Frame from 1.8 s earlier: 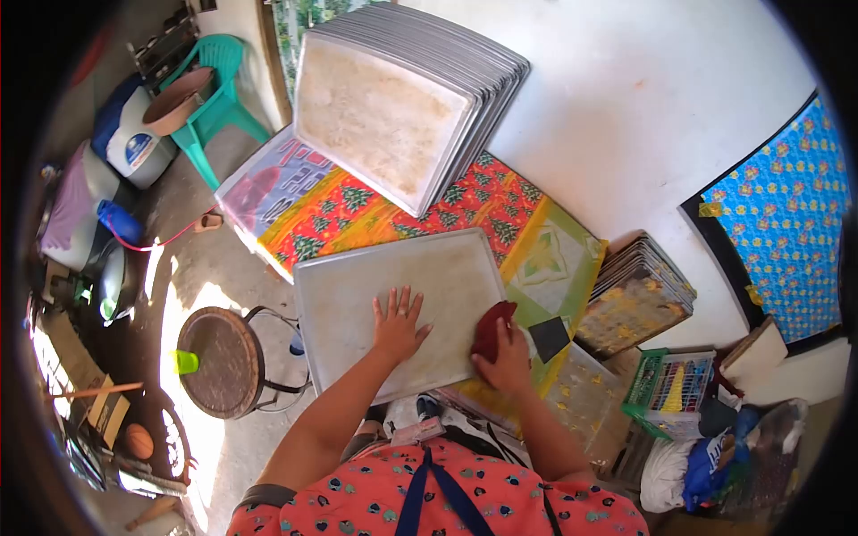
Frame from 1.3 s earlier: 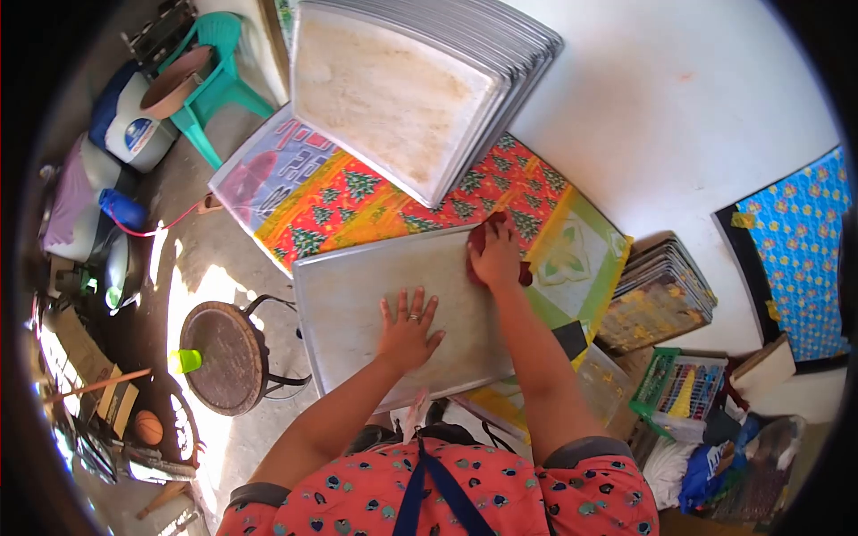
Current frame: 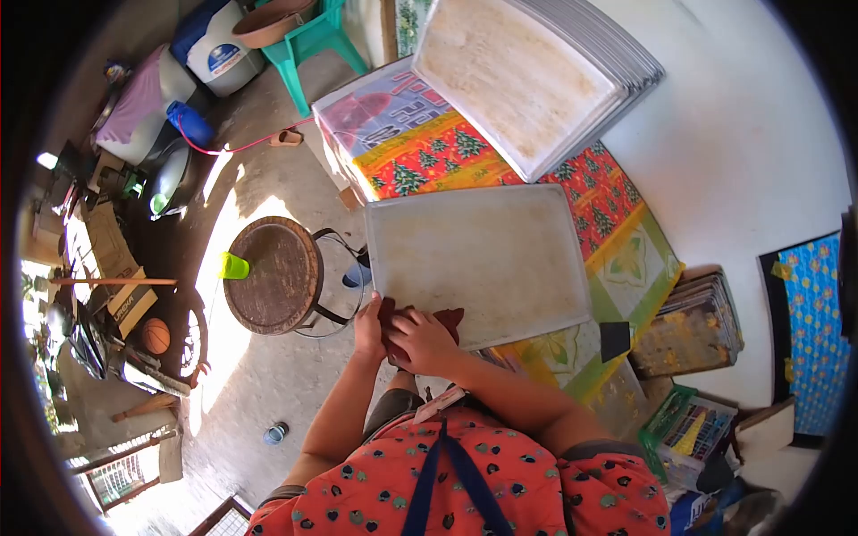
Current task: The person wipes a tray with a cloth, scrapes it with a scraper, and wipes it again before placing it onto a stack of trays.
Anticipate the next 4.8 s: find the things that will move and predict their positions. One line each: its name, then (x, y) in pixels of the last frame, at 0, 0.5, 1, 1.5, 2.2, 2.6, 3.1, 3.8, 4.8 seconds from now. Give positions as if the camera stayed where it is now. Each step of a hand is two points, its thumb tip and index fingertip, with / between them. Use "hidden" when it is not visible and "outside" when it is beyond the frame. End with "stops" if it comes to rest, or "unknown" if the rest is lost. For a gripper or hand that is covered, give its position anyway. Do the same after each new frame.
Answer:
metal baking tray: (479, 268) (479, 273) (470, 282) (465, 282) (512, 279) (503, 272) (511, 261) (509, 262) (512, 278)
dark red cloth: (418, 330) (618, 326) (384, 310) (563, 261) (543, 305) (538, 292) (531, 232) (483, 304) (390, 322)
left hand: (373, 293)/(389, 294) (383, 295)/(388, 305) (371, 316)/(380, 315) (374, 312)/(385, 324) (464, 288)/(433, 250) (552, 355)/(570, 302) (554, 260)/(556, 225) (489, 344)/(499, 312) (402, 375)/(396, 346)
right hand: (400, 356)/(389, 330) (585, 333)/(590, 325) (394, 345)/(383, 328) (570, 273)/(579, 256) (575, 323)/(582, 301) (572, 307)/(582, 291) (570, 309)/(585, 292) (570, 310)/(591, 289) (614, 334)/(644, 318)

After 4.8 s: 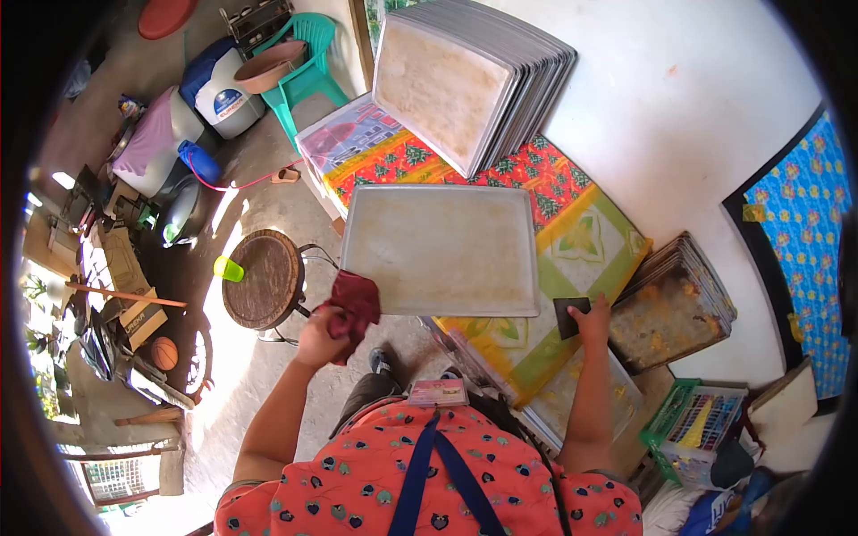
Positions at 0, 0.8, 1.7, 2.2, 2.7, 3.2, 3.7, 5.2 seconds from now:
dark red cloth: (351, 307) (370, 234) stops
dark square scraper: (571, 316) (549, 323) (505, 286) (500, 281) (498, 250) (499, 240) (507, 220) (498, 307)
left hand: (347, 339)/(342, 311) (439, 265)/(446, 228) unknown
right hand: (572, 309)/(604, 291) (544, 324)/(557, 319) (511, 296)/(506, 278) (506, 289)/(501, 272) (504, 256)/(498, 245) (504, 247)/(497, 234) (514, 232)/(504, 218) (507, 322)/(498, 300)

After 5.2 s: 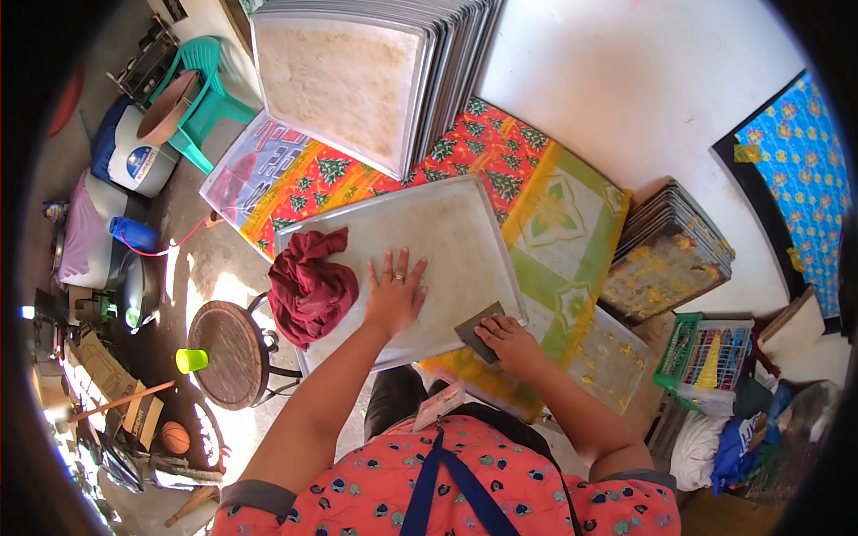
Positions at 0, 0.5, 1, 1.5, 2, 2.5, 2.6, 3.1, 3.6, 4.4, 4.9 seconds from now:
metal baking tray: hidden (403, 282) (399, 299) (391, 304) (392, 294) (388, 288) (390, 288) (385, 288) stops
dark red cloth: (310, 287) (310, 287) (310, 287) (310, 287) (310, 287) (310, 287) (310, 287) (310, 287) (310, 287) (314, 278) (301, 353)
dark square scraper: (480, 331) (482, 346) (484, 363) (493, 356) (435, 305) (424, 235) (422, 280) (400, 242) (465, 265) (422, 336) (372, 269)
right hand: (495, 344)/(477, 324) (493, 360)/(482, 343) (496, 373)/(482, 357) (504, 366)/(491, 351) (443, 317)/(434, 300) (429, 247)/(422, 233) (432, 289)/(421, 272) (405, 247)/(398, 236) (469, 275)/(463, 258) (428, 349)/(418, 328) (373, 275)/(374, 265)

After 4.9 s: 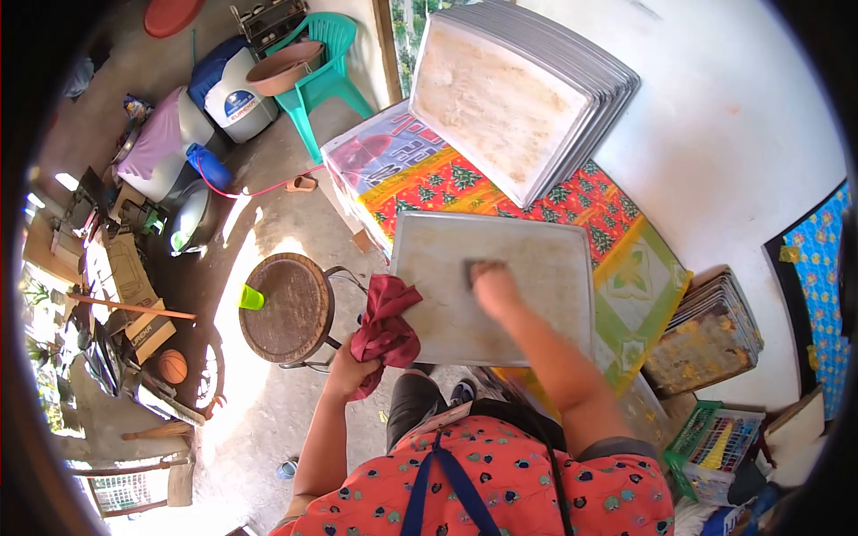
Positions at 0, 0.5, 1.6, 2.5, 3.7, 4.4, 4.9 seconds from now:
dark square scraper: (480, 273) (469, 277) (523, 271) (531, 288) (460, 309) (465, 305) (467, 302)
left hand: (377, 364)/(369, 336) (387, 361)/(380, 333) (393, 358)/(384, 332) (371, 354)/(362, 327) (384, 360)/(374, 330) stops
right hand: (480, 279)/(483, 271) (464, 288)/(468, 273) (517, 288)/(524, 279) (519, 301)/(527, 289) (454, 324)/(460, 314) (456, 327)/(462, 309) (461, 316)/(468, 308)

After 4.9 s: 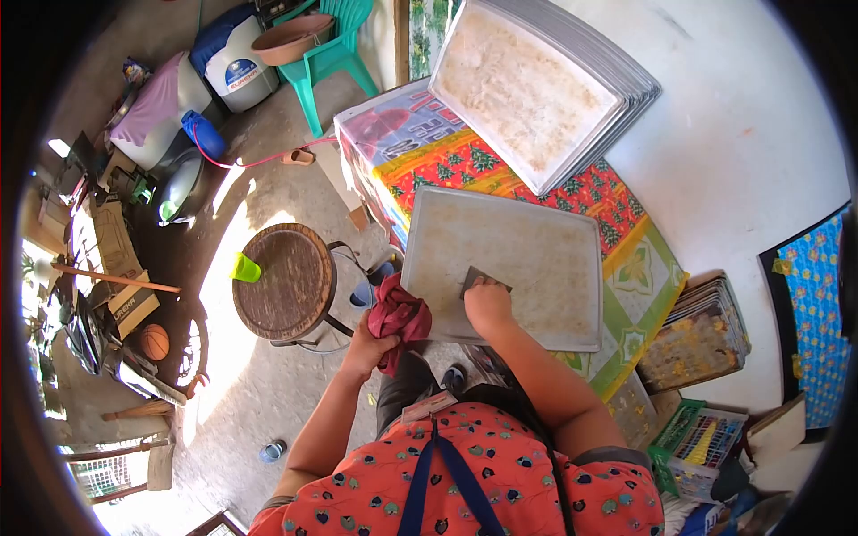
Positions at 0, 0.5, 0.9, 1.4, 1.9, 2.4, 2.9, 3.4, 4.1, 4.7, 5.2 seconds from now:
metal baking tray: (501, 269) (502, 270) (502, 269) (503, 269) (502, 268) (502, 267) (503, 268) (502, 266) (502, 263) (511, 270) (519, 276)
dark square scraper: (483, 283) (469, 297) (465, 300) (477, 292) (446, 305) (447, 287) (449, 270) (447, 223) (446, 252) (482, 300) (540, 293)
right hand: (476, 296)/(483, 289) (463, 312)/(468, 303) (462, 313)/(470, 299) (467, 308)/(474, 293) (452, 316)/(442, 297) (455, 298)/(447, 282) (460, 280)/(448, 264) (450, 235)/(447, 223) (443, 262)/(446, 245) (483, 312)/(483, 291) (537, 299)/(538, 286)

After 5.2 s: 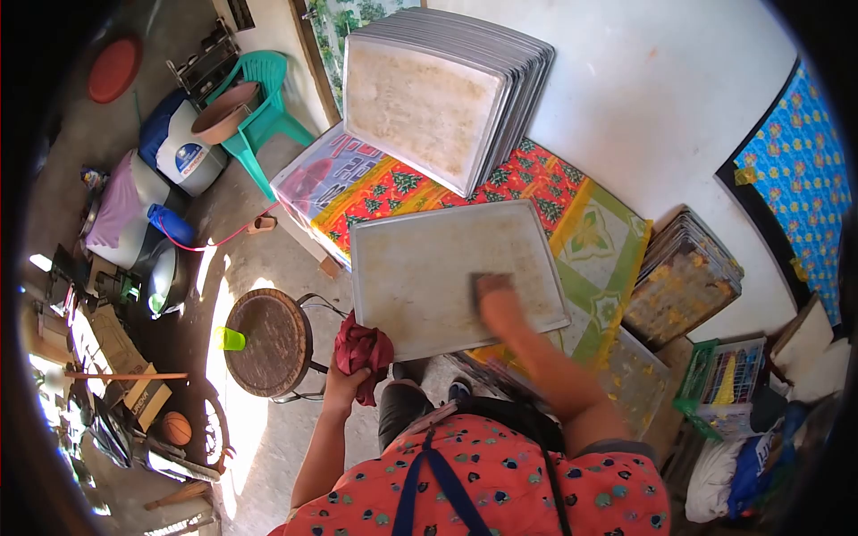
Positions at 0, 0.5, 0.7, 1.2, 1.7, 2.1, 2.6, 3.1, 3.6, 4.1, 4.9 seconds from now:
dark red cloth: (362, 351) (355, 377) (345, 372) (361, 353) (433, 291) (433, 289) (428, 289) (429, 289) (429, 290) (428, 289) (384, 300)
dark square scraper: (488, 289) (525, 277) (472, 347) (564, 349) (521, 292) (517, 324) (491, 232) (496, 216) (497, 296) (507, 323) (490, 317)
left hand: (368, 371)/(354, 345) (359, 397)/(346, 368) (347, 391)/(336, 362) (362, 373)/(350, 340) (446, 338)/(442, 306) (444, 333)/(446, 304) (444, 335)/(444, 304) (444, 334)/(444, 303) (443, 335)/(443, 304) (443, 332)/(443, 304) (390, 349)/(391, 321)
right hand: (486, 296)/(484, 284) (518, 285)/(525, 272) (467, 355)/(471, 337) (567, 367)/(566, 343) (527, 300)/(518, 286) (525, 328)/(514, 313) (499, 240)/(487, 232) (497, 217)/(495, 215) (506, 304)/(494, 288) (516, 332)/(503, 316) (499, 322)/(485, 306)

